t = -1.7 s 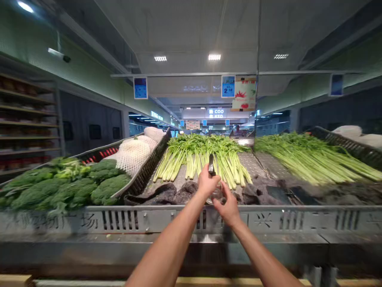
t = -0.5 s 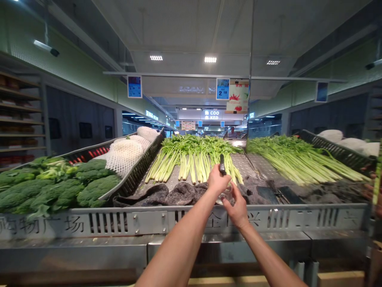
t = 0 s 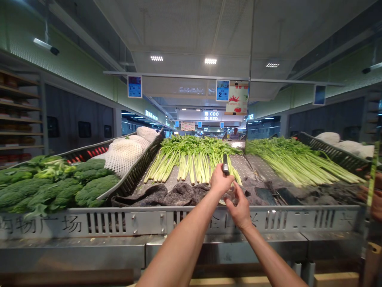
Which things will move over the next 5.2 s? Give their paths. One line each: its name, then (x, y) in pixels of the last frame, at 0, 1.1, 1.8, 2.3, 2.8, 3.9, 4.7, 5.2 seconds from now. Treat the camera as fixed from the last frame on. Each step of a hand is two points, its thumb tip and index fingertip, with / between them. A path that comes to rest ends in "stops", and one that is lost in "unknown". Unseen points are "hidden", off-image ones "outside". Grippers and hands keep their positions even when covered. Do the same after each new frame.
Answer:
clear spray bottle with black nozzle: (227, 183) (221, 182) (201, 180) (192, 184) (192, 183) (180, 185) (171, 189) (168, 189)
left hand: (231, 177)/(227, 170) (224, 177)/(222, 170) (204, 174)/(202, 169) (195, 178)/(192, 173) (195, 178)/(192, 173) (184, 179)/(182, 176) (175, 184)/(173, 179) (171, 182)/(169, 179)
right hand: (226, 198)/(234, 182) (219, 197)/(228, 180) (200, 195)/(208, 178) (192, 199)/(197, 181) (190, 199)/(197, 180) (178, 201)/(187, 181) (169, 206)/(176, 185) (167, 205)/(174, 187)

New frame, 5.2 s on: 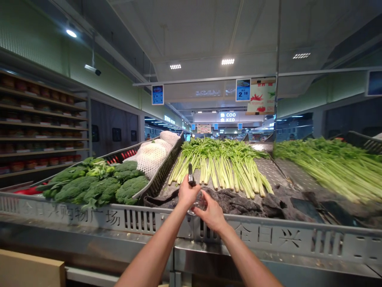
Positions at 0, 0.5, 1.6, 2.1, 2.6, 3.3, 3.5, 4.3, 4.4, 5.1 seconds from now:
clear spray bottle with black nozzle: (195, 192) (192, 191) (197, 185) (208, 185) (215, 187) (226, 190) (231, 190) (247, 192) (250, 192) (255, 193)
left hand: (197, 186)/(195, 182) (195, 184)/(192, 180) (200, 178)/(198, 174) (212, 179)/(209, 174) (218, 181)/(215, 175) (229, 184)/(225, 177) (234, 185)/(230, 177) (251, 187)/(246, 180) (253, 187)/(249, 179) (258, 189)/(252, 179)
right hand: (194, 209)/(199, 190) (195, 209)/(199, 190) (200, 204)/(204, 187) (209, 205)/(215, 188) (215, 208)/(222, 190) (226, 211)/(232, 192) (231, 210)/(237, 192) (246, 210)/(254, 194) (249, 210)/(256, 193) (254, 212)/(261, 195)

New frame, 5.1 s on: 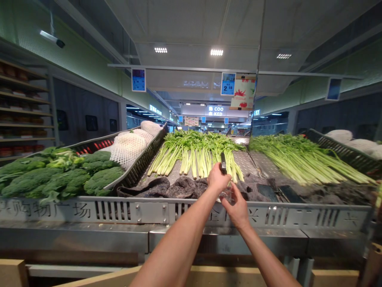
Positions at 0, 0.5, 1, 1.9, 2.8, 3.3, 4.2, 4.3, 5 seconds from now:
clear spray bottle with black nozzle: (225, 181) (232, 183) (243, 184) (224, 180) (198, 177) (190, 179) (167, 175) (166, 176) (174, 172)
left hand: (228, 177)/(224, 169) (236, 178)/(232, 171) (248, 180)/(242, 171) (228, 175)/(225, 168) (202, 172)/(199, 168) (194, 174)/(192, 170) (172, 169)/(169, 165) (171, 170)/(168, 166) (179, 166)/(176, 163)
right hand: (222, 197)/(230, 182) (229, 200)/(238, 185) (236, 201)/(248, 187) (220, 196)/(230, 181) (197, 193)/(206, 177) (189, 196)/(198, 178) (166, 194)/(176, 174) (165, 194)/(175, 175) (173, 189)/(183, 171)

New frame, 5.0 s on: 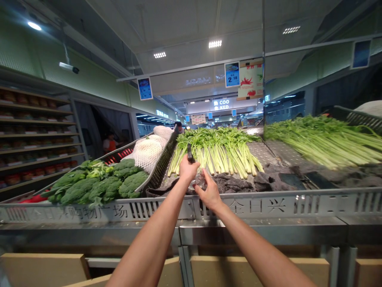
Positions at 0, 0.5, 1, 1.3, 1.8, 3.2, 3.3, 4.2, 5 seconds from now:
clear spray bottle with black nozzle: (194, 170) (201, 170) (212, 172) (218, 172) (223, 174) (246, 176) (248, 176) (255, 177) (246, 176)
left hand: (197, 163)/(194, 161) (205, 164)/(202, 160) (216, 165)/(212, 160) (221, 167)/(217, 162) (226, 168)/(222, 162) (249, 172)/(243, 162) (252, 173)/(246, 163) (259, 173)/(253, 164) (251, 184)/(243, 174)
right hand: (196, 186)/(202, 168) (203, 185)/(209, 169) (213, 186)/(220, 170) (218, 187)/(225, 172) (223, 190)/(230, 174) (242, 192)/(252, 177) (245, 193)/(255, 178) (249, 193)/(260, 178) (255, 179)/(254, 169)

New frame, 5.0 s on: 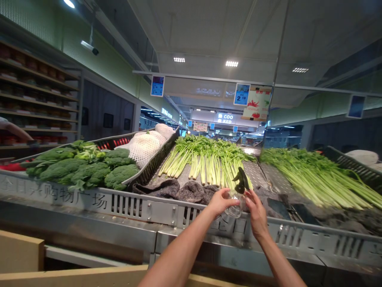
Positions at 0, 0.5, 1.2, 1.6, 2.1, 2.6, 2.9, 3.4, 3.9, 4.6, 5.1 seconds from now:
clear spray bottle with black nozzle: (237, 194) (250, 193) (245, 187) (236, 183) (224, 180) (214, 175) (207, 174) (197, 176) (194, 175) (210, 172) (236, 186)
left hand: (241, 203)/(234, 190) (254, 213)/(243, 193) (248, 210)/(235, 185) (240, 203)/(226, 182) (229, 199)/(216, 181) (219, 193)/(205, 176) (212, 192)/(201, 176) (203, 193)/(192, 180) (202, 191)/(191, 183) (216, 191)/(203, 174) (241, 207)/(229, 185)
right hand: (246, 198)/(246, 189) (247, 182)/(247, 179) (243, 174)/(243, 172) (234, 170)/(234, 170) (222, 168)/(222, 169) (211, 163)/(211, 165) (206, 162)/(206, 164) (195, 164)/(194, 165) (191, 163)/(191, 165) (208, 160)/(208, 162) (233, 174)/(234, 173)

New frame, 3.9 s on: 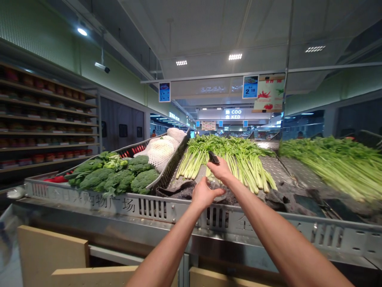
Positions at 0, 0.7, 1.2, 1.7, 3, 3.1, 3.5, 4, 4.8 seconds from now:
clear spray bottle with black nozzle: (214, 175) (229, 171) (259, 183) (272, 190) (254, 188) (254, 189) (251, 188) (239, 186) (237, 184)
left hand: (224, 191)/(211, 183) (238, 190)/(222, 174) (267, 205)/(250, 183) unknown
right hand: (209, 163)/(209, 165) (226, 159)/(226, 161) (255, 171)/(254, 169) (267, 178)/(267, 176) (250, 176)/(250, 174) (249, 176)/(249, 174) (247, 176)/(246, 174) (235, 175)/(235, 173) (232, 175)/(233, 173)

